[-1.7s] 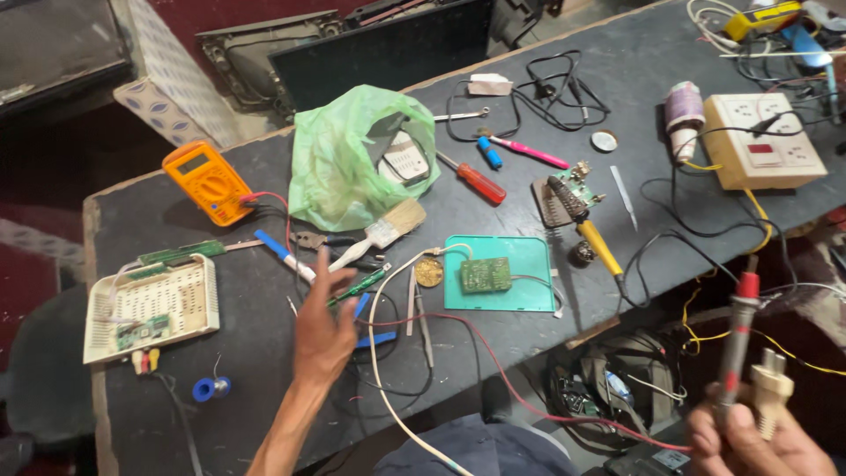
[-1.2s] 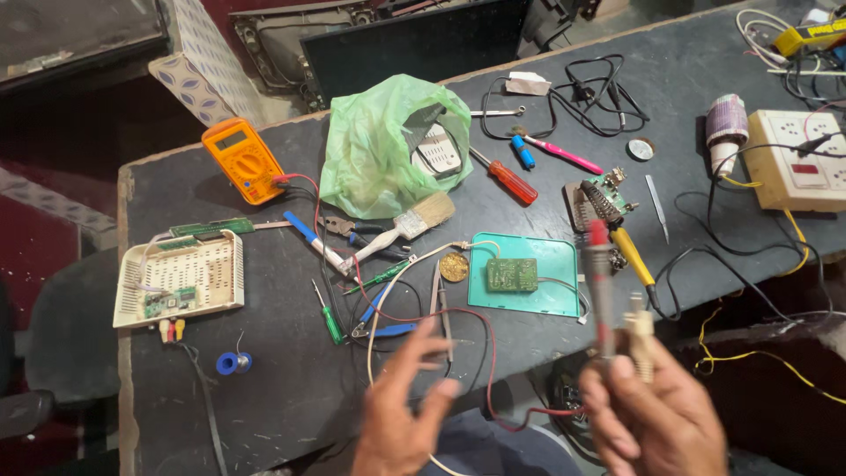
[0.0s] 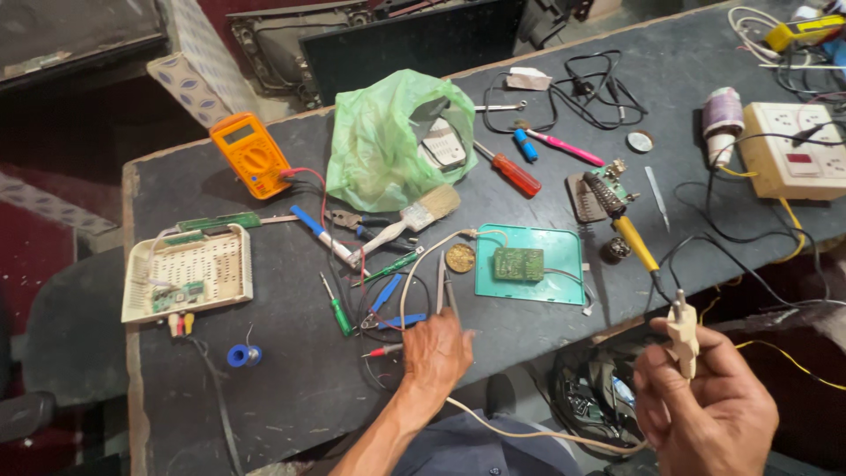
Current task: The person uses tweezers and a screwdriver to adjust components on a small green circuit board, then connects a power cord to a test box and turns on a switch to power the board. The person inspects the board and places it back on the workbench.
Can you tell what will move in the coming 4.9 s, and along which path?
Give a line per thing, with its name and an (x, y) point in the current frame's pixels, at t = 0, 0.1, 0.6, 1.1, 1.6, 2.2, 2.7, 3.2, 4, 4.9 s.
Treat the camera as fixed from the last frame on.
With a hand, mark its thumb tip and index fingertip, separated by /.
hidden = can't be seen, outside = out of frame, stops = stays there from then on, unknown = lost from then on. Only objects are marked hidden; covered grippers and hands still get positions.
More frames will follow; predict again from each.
white power cord with plug: (509, 432) (513, 433) (490, 424) (516, 417) (831, 401) (764, 306) (716, 297) (712, 307) (679, 301) (707, 278)
red multimeter probe: (397, 349) (394, 354) (336, 296) (230, 310) (377, 276) stops
dark grey multimeter probe: (452, 307) (452, 303) (278, 234) (303, 304) (311, 303) stops
left hand: (473, 335)/(452, 331) (466, 333)/(452, 332) (304, 271)/(303, 276) (321, 314)/(298, 284) (542, 312)/(504, 247) (534, 317)/(488, 253) (527, 308)/(481, 256) (536, 307)/(484, 257) (542, 312)/(488, 257) (536, 328)/(517, 304)
right hand: (651, 354)/(659, 328) (655, 361)/(664, 335) (762, 388)/(727, 357) outside outside outside outside outside outside (830, 208)/(837, 196)

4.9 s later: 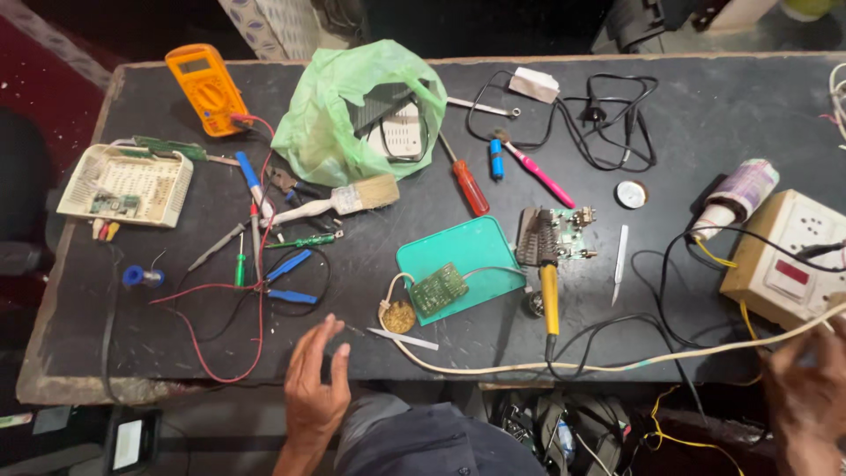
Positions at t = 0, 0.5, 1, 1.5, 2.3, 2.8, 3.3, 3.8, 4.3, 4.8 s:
left hand: (343, 345)/(329, 316) (324, 373)/(313, 344) (312, 373)/(303, 344) (300, 374)/(291, 345) (293, 375)/(284, 347) (292, 376)/(281, 349) (303, 355)/(297, 331) (313, 317)/(317, 294) stops
right hand: (783, 342)/(799, 331) (753, 326)/(769, 309) (767, 313)/(770, 311) (768, 317)/(769, 310) (757, 323)/(776, 305) (759, 312)/(774, 293) (751, 313)/(773, 298) (757, 302)/(765, 291) (756, 299)/(761, 300) (750, 296)/(762, 298)

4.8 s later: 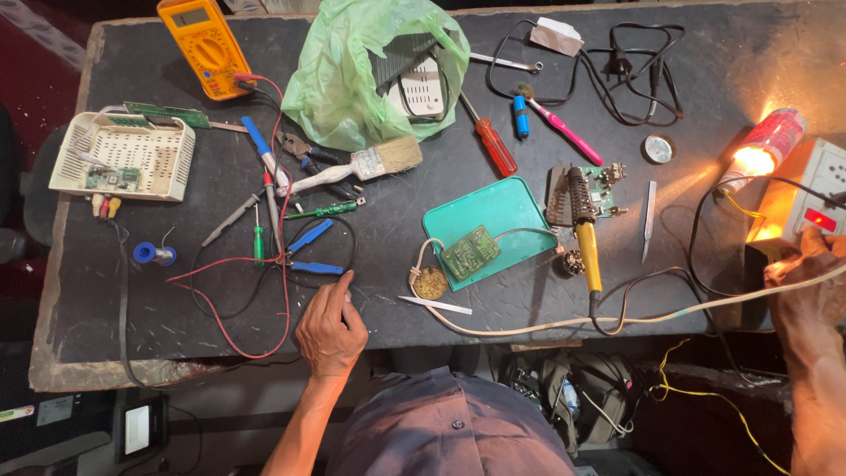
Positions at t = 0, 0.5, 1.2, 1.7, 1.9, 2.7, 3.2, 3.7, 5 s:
white power cord with plug: (615, 320) (615, 320) (615, 320) (615, 320) (615, 320) (615, 320) (623, 320) (630, 317) (517, 442)
left hand: (345, 296)/(350, 272) (346, 294)/(351, 270) (345, 295)/(349, 269) (343, 297)/(345, 273) (342, 298)/(344, 273) (346, 299)/(347, 275) (343, 302)/(346, 274) (345, 296)/(347, 269) (450, 305)/(433, 242)
right hand: (786, 258)/(798, 259) (792, 261)/(806, 253) (772, 251)/(810, 237) (759, 251)/(813, 226) (762, 253)/(815, 227) (826, 250)/(844, 251) outside (829, 239)/(836, 254) (740, 357)/(733, 370)

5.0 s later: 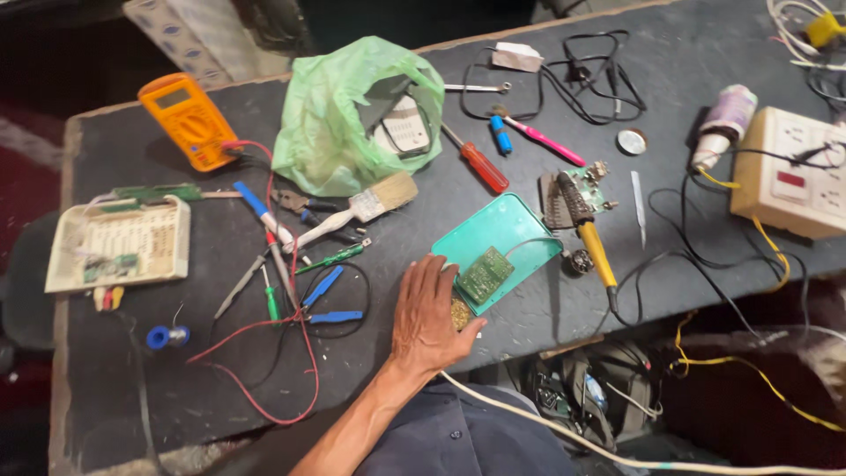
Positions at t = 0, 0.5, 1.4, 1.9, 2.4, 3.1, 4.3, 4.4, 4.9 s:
small green circuit board: (485, 275) (477, 273) (467, 270) (453, 264) (421, 258) (421, 281) (443, 262) stops
white power cord with plug: (582, 440) (457, 411) (409, 353) stops
left hand: (480, 322)/(453, 265) (468, 308)/(448, 258) (454, 295)/(443, 253) (428, 297)/(419, 243) (378, 299)/(375, 223) (371, 316)/(380, 241) (396, 296)/(399, 220) stops
right hand: (753, 321)/(750, 335) (620, 434)/(637, 457) (558, 383)/(567, 385) (488, 328)/(505, 307) (496, 319)/(512, 296) (455, 308)/(473, 224) (472, 287)/(513, 192) stops

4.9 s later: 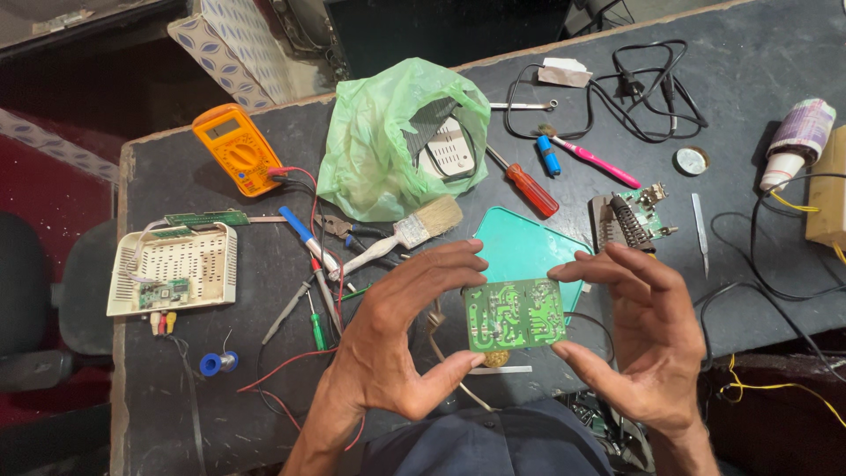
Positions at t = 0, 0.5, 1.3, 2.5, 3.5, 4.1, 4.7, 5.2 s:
right hand: (554, 347)/(611, 243) (553, 347)/(615, 244) (551, 348)/(611, 241) (550, 349)/(610, 243) (545, 347)/(601, 243) (546, 346)/(601, 243) (539, 346)/(594, 248) (539, 346)/(594, 247)

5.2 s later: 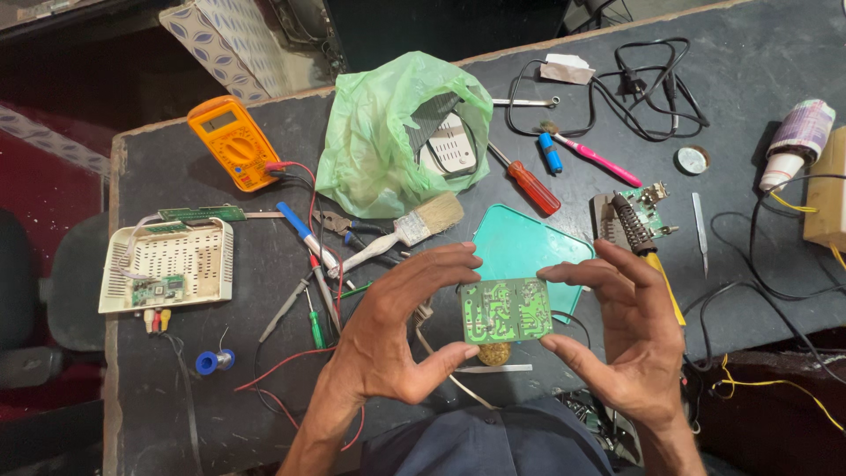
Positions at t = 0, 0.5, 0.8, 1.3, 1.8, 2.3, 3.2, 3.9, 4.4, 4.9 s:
small green circuit board: (506, 311) (506, 311) (505, 312) (505, 311) (505, 311) (505, 310) (507, 304) (511, 255) stops
left hand: (467, 356)/(471, 280) (469, 359)/(471, 280) (467, 360)/(471, 281) (467, 358)/(471, 280) (465, 357)/(469, 279) (466, 358)/(470, 280) (470, 345)/(466, 275) (488, 280)/(487, 238) (489, 282)/(484, 237) (484, 285)/(482, 223)
right hand: (543, 342)/(599, 242) (544, 342)/(600, 242) (544, 342)/(600, 242) (543, 342)/(600, 242) (541, 341)/(598, 243) (542, 341)/(599, 240) (541, 334)/(598, 242) (552, 286)/(573, 237) (577, 338)/(588, 311) (574, 337)/(578, 314)

